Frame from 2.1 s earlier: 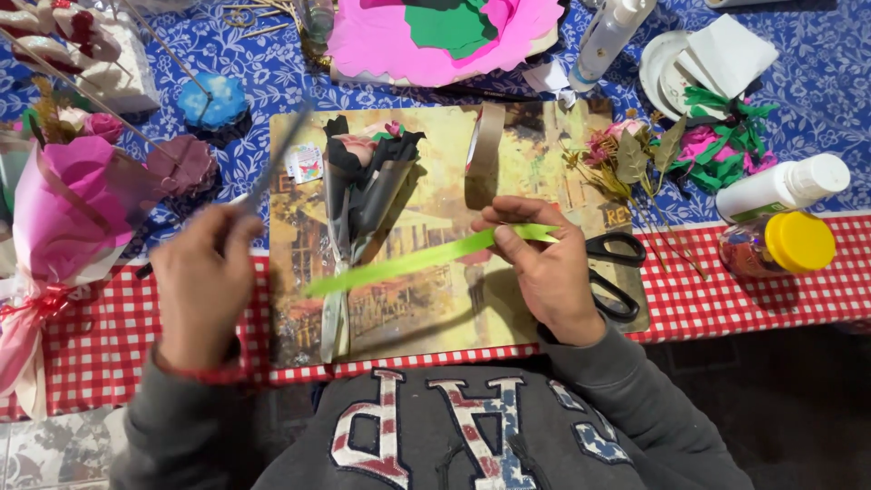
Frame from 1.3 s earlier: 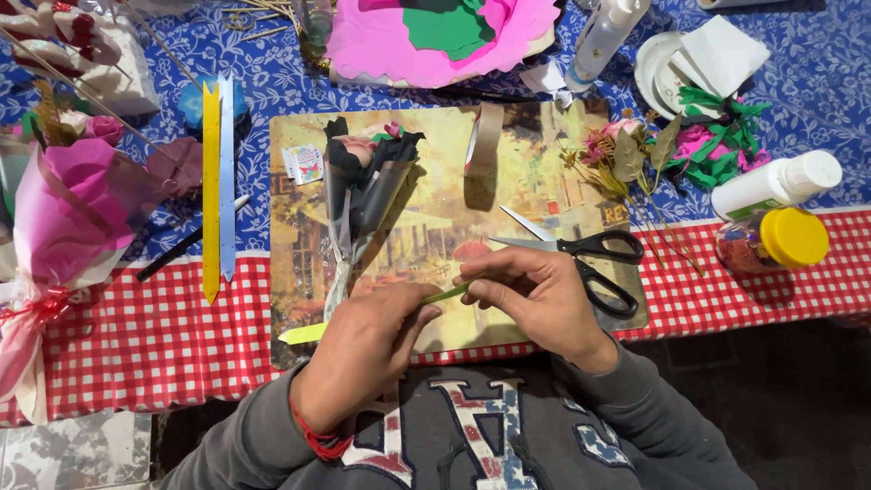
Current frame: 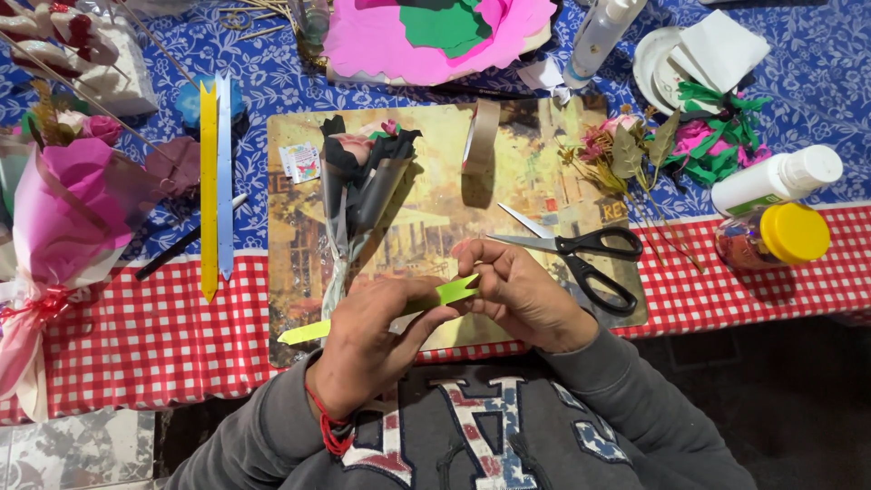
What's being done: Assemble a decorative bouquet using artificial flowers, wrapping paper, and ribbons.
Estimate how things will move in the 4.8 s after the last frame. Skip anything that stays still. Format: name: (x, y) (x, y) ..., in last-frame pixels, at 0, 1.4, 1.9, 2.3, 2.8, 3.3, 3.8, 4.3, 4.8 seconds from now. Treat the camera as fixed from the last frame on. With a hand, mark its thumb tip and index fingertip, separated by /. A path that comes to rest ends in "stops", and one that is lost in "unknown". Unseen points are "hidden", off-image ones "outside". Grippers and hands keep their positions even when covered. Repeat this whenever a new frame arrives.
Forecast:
left hand: (450, 315)/(437, 298) (447, 316)/(447, 278) (450, 321)/(447, 278) (451, 321)/(449, 283) (453, 325)/(449, 284) (453, 327)/(448, 284) (451, 326)/(446, 283) (453, 326)/(448, 284) (445, 319)/(454, 290)
right hand: (489, 278)/(466, 269) (481, 277)/(463, 272) (474, 278)/(460, 265) (465, 295)/(460, 280) (470, 287)/(464, 275) (474, 285)/(465, 276) (475, 287)/(463, 277) (473, 282)/(463, 277) (477, 265)/(465, 266)

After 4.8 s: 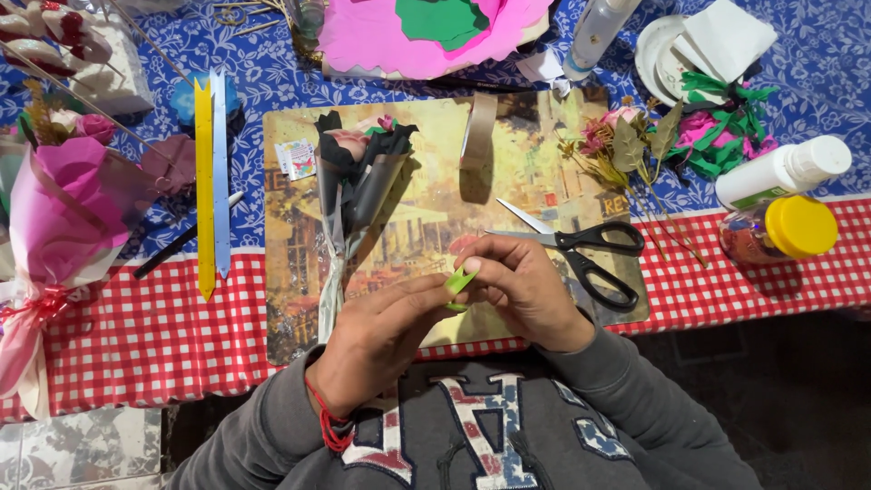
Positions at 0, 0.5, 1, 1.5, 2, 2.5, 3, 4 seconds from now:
lime green pull-bow ribbon: (457, 284) (456, 292) (447, 298) (442, 278) (461, 283) (457, 289) (462, 287) (437, 315)
left hand: (442, 317)/(451, 288) (421, 299)/(432, 295) (423, 299)/(437, 288) (432, 302)/(443, 282) (426, 307)/(445, 282) (429, 295)/(432, 279) (433, 298)/(437, 282) (432, 316)/(438, 302)
right hand: (475, 263)/(463, 263) (480, 255)/(466, 248) (456, 300)/(455, 277) (452, 284)/(455, 276) (454, 267)/(458, 265) (451, 271)/(450, 267) (447, 275)/(453, 268) (480, 238)/(480, 236)

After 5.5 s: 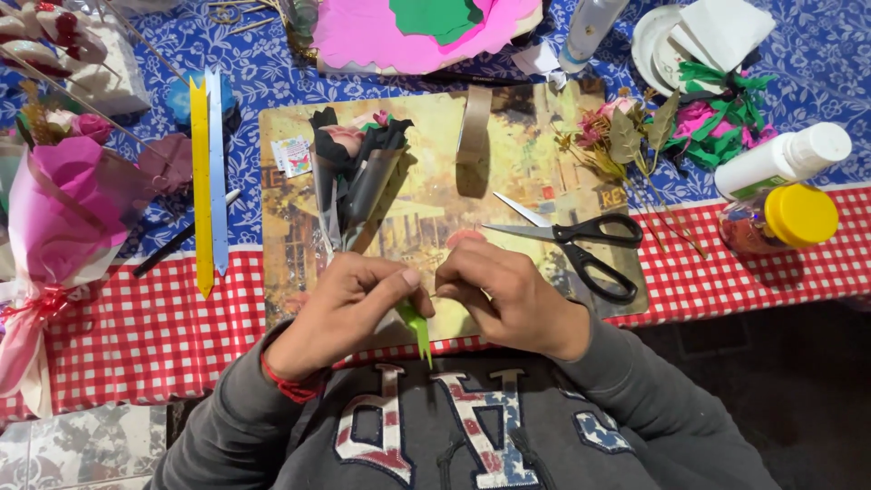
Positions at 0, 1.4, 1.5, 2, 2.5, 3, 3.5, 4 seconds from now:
lime green pull-bow ribbon: (414, 323) (435, 279) (440, 266) (438, 264) (431, 261) (425, 276) (427, 267) (411, 278)
left hand: (415, 277)/(423, 308) (428, 284)/(425, 276) (421, 279)/(420, 271) (411, 276)/(409, 267) (406, 277)/(400, 259) (415, 290)/(416, 273) (408, 257)/(405, 248) (386, 250)/(377, 251)
right hand: (446, 292)/(445, 281) (462, 265)/(456, 234) (475, 262)/(504, 220) (480, 257)/(491, 240) (477, 273)/(482, 250) (470, 310)/(469, 302) (460, 316)/(466, 312) (467, 297)/(438, 276)

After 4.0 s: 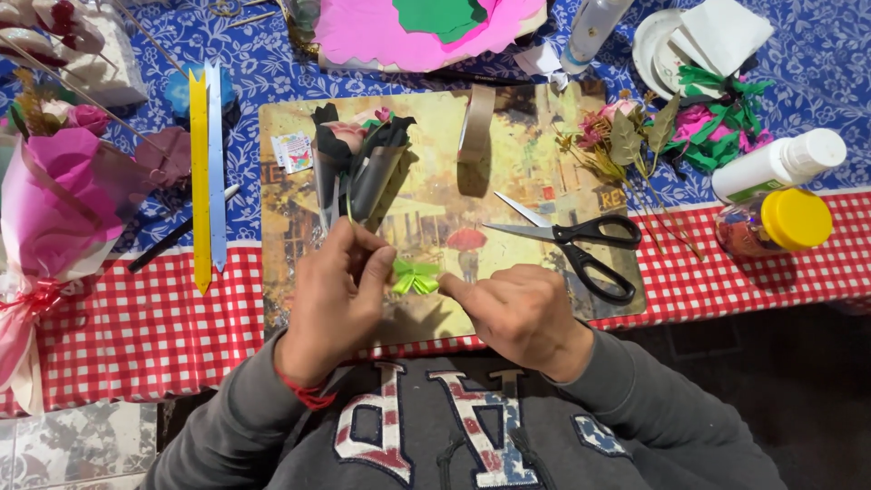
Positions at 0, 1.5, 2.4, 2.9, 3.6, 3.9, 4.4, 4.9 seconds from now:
lime green pull-bow ribbon: (415, 278) (420, 292) (421, 305) (431, 317) (439, 291) (433, 279) (437, 271) (438, 284)
left hand: (390, 249)/(381, 249) (422, 288)/(425, 274) (417, 273)/(411, 264) (428, 289)/(404, 278) (433, 295)/(397, 275) (430, 295)/(392, 276) (430, 291)/(398, 277) (431, 278)/(427, 259)
right hand: (471, 298)/(443, 276) (437, 285)/(429, 260) (447, 317)/(430, 315) (450, 323)/(425, 320) (453, 328)/(429, 314) (457, 324)/(441, 300) (444, 291)/(444, 276) (444, 285)/(450, 273)

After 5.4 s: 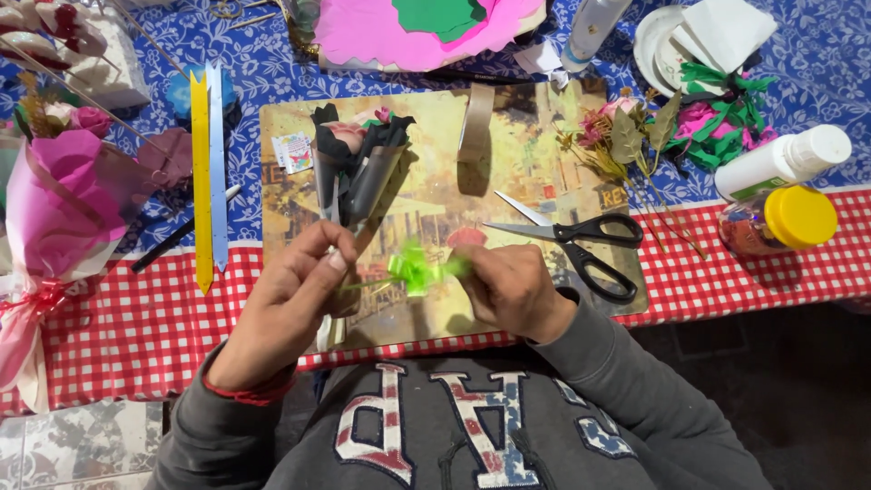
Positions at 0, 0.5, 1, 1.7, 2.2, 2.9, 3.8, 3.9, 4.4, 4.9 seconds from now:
lime green pull-bow ribbon: (414, 268) (434, 286) (432, 277) (471, 302) (452, 286) (441, 286) (431, 279) (432, 279) (429, 295) (426, 271)
left hand: (348, 264)/(354, 263) (352, 319)/(334, 331) (333, 275)/(308, 296) (443, 302)/(458, 305) (425, 294)/(434, 296) (414, 291)/(441, 295) (420, 307)/(439, 291) (421, 305)/(439, 292) (435, 302)/(429, 298) (427, 292)/(421, 289)
right hand: (450, 269)/(455, 261) (475, 263)/(468, 251) (492, 271)/(481, 257) (484, 257)/(487, 255) (496, 268)/(482, 264) (484, 264)/(477, 274) (469, 310)/(425, 297) (457, 307)/(427, 296) (464, 295)/(440, 286) (441, 300)/(440, 283)

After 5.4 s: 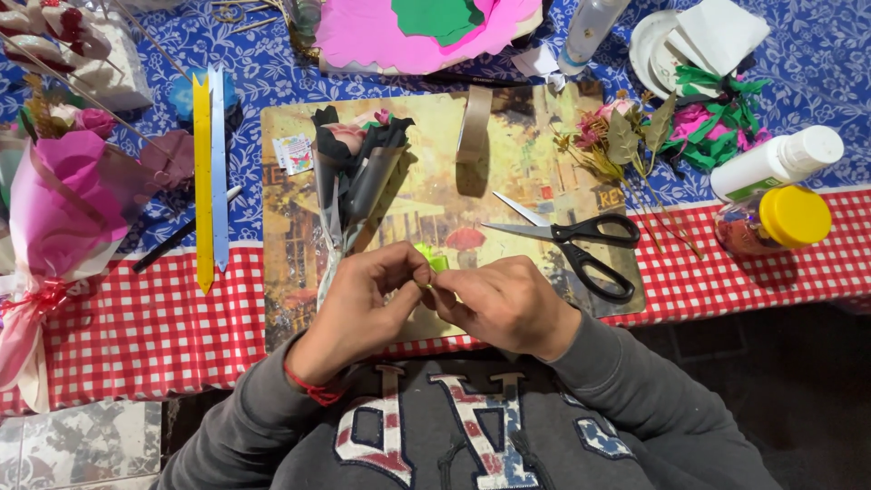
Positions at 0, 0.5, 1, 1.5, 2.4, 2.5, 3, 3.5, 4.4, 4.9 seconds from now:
lime green pull-bow ribbon: (433, 263) (426, 265) (433, 278) (426, 313) (426, 271) (423, 266) (421, 308) (439, 263) (429, 277) (424, 271)
left hand: (423, 286)/(426, 287) (410, 295)/(430, 277) (424, 300)/(419, 279) (420, 302)/(417, 300) (405, 284)/(413, 243) (405, 284)/(404, 244) (406, 288)/(395, 263) (386, 323)/(365, 330) (425, 297)/(423, 248) (412, 284)/(405, 276)
right hand: (438, 298)/(439, 281) (445, 283)/(452, 276) (445, 292)/(449, 281) (446, 303)/(446, 286) (446, 296)/(447, 285) (446, 297)/(446, 284) (443, 308)/(441, 290) (494, 243)/(498, 242) (458, 260)/(450, 257) (480, 307)/(472, 302)

